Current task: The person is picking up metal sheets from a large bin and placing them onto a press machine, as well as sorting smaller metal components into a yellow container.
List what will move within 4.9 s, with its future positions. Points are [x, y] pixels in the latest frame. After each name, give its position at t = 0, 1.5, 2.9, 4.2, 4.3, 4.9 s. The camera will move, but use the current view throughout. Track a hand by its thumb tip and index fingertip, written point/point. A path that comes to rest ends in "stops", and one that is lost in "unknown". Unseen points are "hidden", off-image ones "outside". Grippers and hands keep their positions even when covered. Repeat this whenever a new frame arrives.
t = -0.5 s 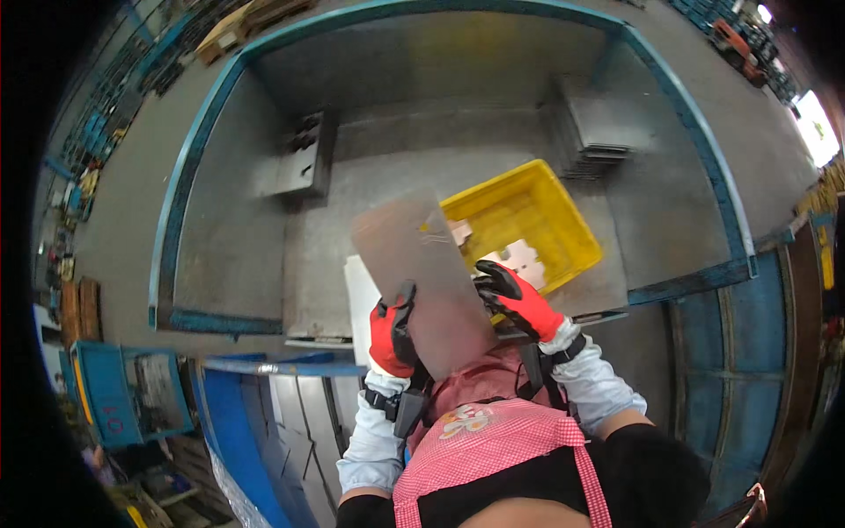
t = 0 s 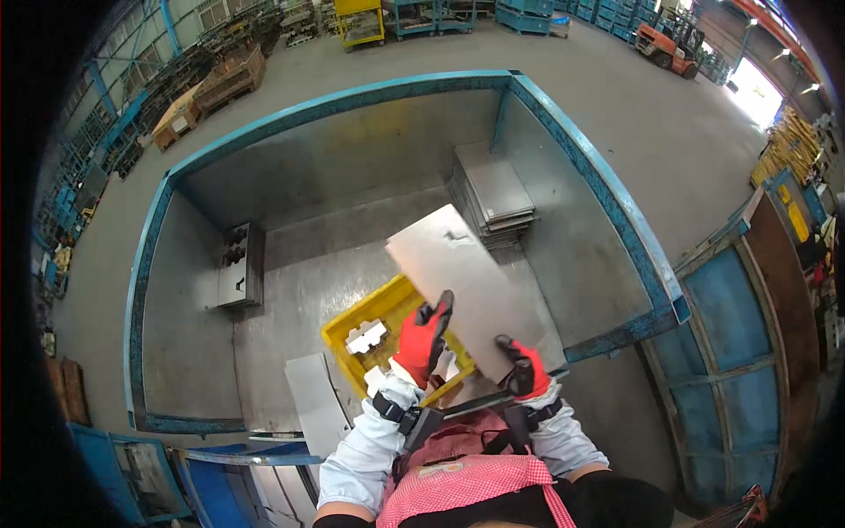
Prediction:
bunch of rectangular metal sheets: [473, 293] [496, 181] stops
bunch of rectangular metal sheets: [317, 401] [335, 398] [334, 398] [304, 374] [304, 374] [305, 392]
left hand: [447, 313]/[442, 300] [324, 441]/[323, 439] [338, 441]/[337, 437] [288, 392]/[279, 380] [286, 388]/[279, 378] [294, 404]/[285, 391]
right hand: [496, 356]/[487, 338] [366, 426]/[374, 417] [364, 426]/[360, 401] [310, 378]/[309, 365] [308, 374]/[308, 362] [367, 410]/[359, 391]

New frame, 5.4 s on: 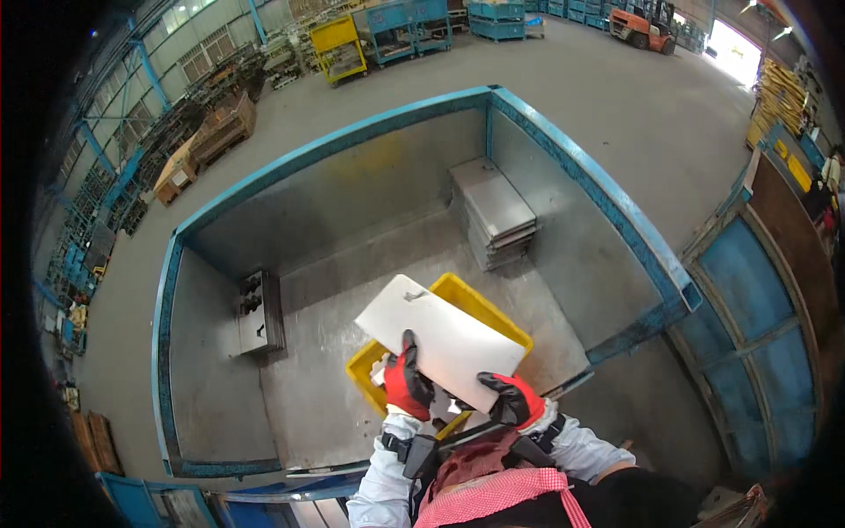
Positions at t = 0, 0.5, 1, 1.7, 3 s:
bunch of rectangular metal sheets: [440, 341] [496, 218] [486, 192] [491, 211] hidden
left hand: [428, 365]/[409, 335] [403, 375]/[407, 362] [370, 439]/[379, 429] [402, 467]/[398, 457] outside
right hand: [483, 382]/[468, 371] [532, 244]/[523, 230] [466, 253]/[467, 245] [459, 210]/[452, 192] [419, 365]/[398, 350]

